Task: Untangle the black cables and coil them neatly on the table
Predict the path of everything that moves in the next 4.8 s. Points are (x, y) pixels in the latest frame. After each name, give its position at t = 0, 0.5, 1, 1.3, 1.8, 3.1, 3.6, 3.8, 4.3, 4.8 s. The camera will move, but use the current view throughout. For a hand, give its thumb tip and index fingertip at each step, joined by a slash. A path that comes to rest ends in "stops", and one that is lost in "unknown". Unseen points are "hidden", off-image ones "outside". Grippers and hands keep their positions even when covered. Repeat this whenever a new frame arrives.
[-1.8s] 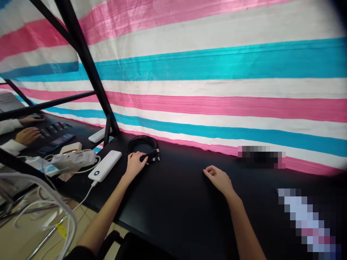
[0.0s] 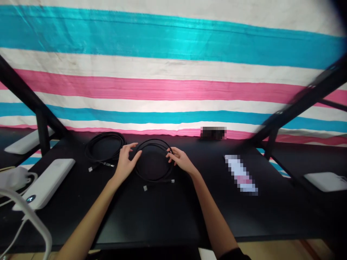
black cable with silver plugs: (153, 161) (158, 158) (160, 147) (158, 146) (156, 152) (153, 152) (160, 158) (161, 156) (160, 162) (158, 166)
left hand: (141, 152)/(138, 145) (144, 152)/(147, 156) (124, 143)/(130, 146) (113, 140)/(117, 147) (110, 142)/(113, 155) (96, 142)/(102, 149) (131, 149)/(136, 150) (129, 148)/(130, 149) (132, 152)/(135, 153) (133, 151)/(144, 154)
right hand: (169, 154)/(167, 151) (175, 146)/(174, 147) (199, 139)/(198, 139) (209, 138)/(207, 138) (206, 138)/(203, 139) (212, 138)/(206, 139) (189, 145)/(187, 147) (202, 141)/(198, 144) (201, 142)/(198, 146) (188, 147)/(185, 148)

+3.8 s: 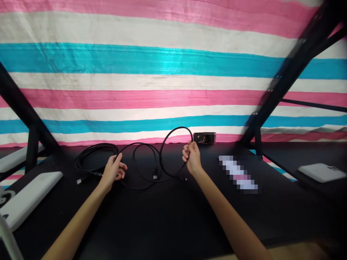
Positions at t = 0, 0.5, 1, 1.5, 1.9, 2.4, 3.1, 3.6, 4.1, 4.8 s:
black cable with silver plugs: (155, 160) (154, 167) (151, 169) (155, 185) (155, 183) (153, 172) (152, 175) (153, 174) (165, 151) (154, 159)
left hand: (122, 153)/(123, 155) (125, 158)/(128, 160) (125, 154)/(137, 160) (140, 165)/(146, 161) (143, 166)/(146, 155) (137, 165)/(134, 150) (136, 165)/(138, 155) (138, 162)/(137, 174) (148, 170)/(149, 175) (122, 153)/(126, 152)
right hand: (191, 140)/(189, 145) (191, 140)/(189, 145) (179, 145)/(176, 148) (162, 159)/(156, 158) (161, 161)/(163, 154) (164, 155)/(164, 164) (168, 156)/(164, 168) (170, 148)/(176, 165) (188, 142)/(190, 160) (171, 148)/(178, 161)

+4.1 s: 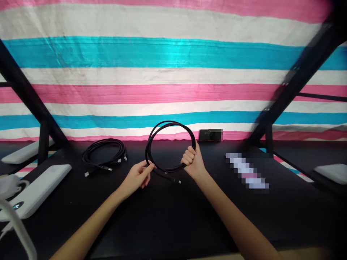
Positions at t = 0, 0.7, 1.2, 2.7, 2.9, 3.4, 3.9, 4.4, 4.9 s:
black cable with silver plugs: (171, 147) (161, 154) (167, 160) (169, 177) (170, 171) (171, 148) (169, 153) (164, 158) (164, 158)
left hand: (154, 164)/(155, 170) (129, 147)/(133, 146) (143, 160)/(142, 154) (160, 156)/(159, 161) (159, 158)/(152, 152) (155, 150)/(156, 151) (150, 147)/(153, 158) (147, 144)/(149, 160) (143, 142)/(142, 160)
right hand: (195, 137)/(197, 156) (178, 143)/(185, 156) (179, 142)/(176, 144) (171, 152)/(173, 155) (176, 146)/(179, 153) (194, 138)/(191, 148) (187, 137)/(183, 145) (179, 142)/(176, 149) (178, 143)/(176, 146)

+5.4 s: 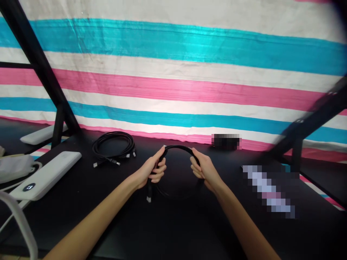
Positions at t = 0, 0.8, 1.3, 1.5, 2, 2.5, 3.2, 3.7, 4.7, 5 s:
black cable with silver plugs: (176, 173) (177, 171) (176, 168) (170, 158) (170, 156) (170, 153) (165, 151) (165, 151) (166, 150) (168, 150)
left hand: (165, 147)/(158, 166) (165, 151)/(152, 175) (159, 150)/(145, 167) (151, 147)/(140, 164) (157, 146)/(154, 162) (164, 158)/(166, 164) (164, 157)/(171, 159) (143, 148)/(141, 140) (158, 161)/(161, 155) (159, 162)/(163, 155)
right hand: (190, 147)/(195, 163) (195, 145)/(189, 157) (195, 145)/(188, 154) (181, 156)/(178, 162) (174, 164)/(165, 171) (184, 155)/(181, 152) (193, 151)/(192, 149) (193, 153)/(194, 150) (184, 158)/(182, 158) (183, 159)/(181, 159)

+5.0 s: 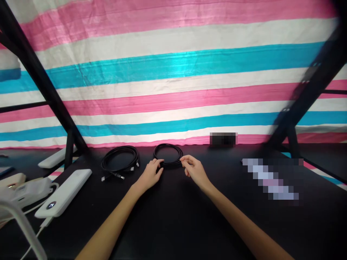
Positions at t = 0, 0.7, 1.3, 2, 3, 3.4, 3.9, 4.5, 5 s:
black cable with silver plugs: (120, 160) (120, 160) (120, 160) (117, 162) (109, 145) (164, 159) (169, 159) (173, 163) (167, 159)
left hand: (162, 168)/(165, 161) (164, 170)/(162, 158) (163, 167)/(163, 159) (139, 157)/(136, 152) (130, 149)/(131, 149) (178, 178)/(179, 170) (158, 161)/(149, 149) (153, 152)/(157, 162) (128, 147)/(129, 155)
right hand: (182, 161)/(181, 162) (182, 162)/(181, 162) (182, 162)/(181, 162) (182, 162)/(180, 162) (181, 162)/(179, 162) (175, 165)/(172, 155) (184, 155)/(179, 153) (191, 153)/(184, 151) (214, 143)/(201, 144)

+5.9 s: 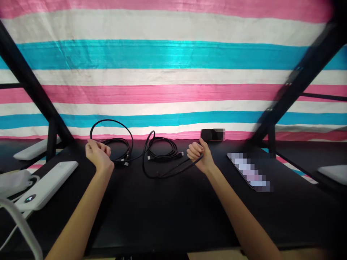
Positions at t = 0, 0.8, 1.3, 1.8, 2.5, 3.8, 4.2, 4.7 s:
black cable with silver plugs: (148, 154) (152, 156) (152, 146) (157, 143) (155, 157) (155, 159) (152, 163) (146, 161)
left hand: (90, 136)/(97, 146) (128, 135)/(125, 154) (94, 137)/(99, 145) (92, 138)/(99, 143) (120, 135)/(116, 150) (115, 141)/(116, 154) (115, 142)/(115, 161) (89, 141)/(96, 155)
right hand: (198, 137)/(201, 152) (189, 141)/(189, 150) (206, 134)/(202, 135) (214, 137)/(212, 137) (202, 136)/(199, 137) (192, 138)/(188, 145) (179, 146)/(170, 147) (187, 143)/(184, 156)

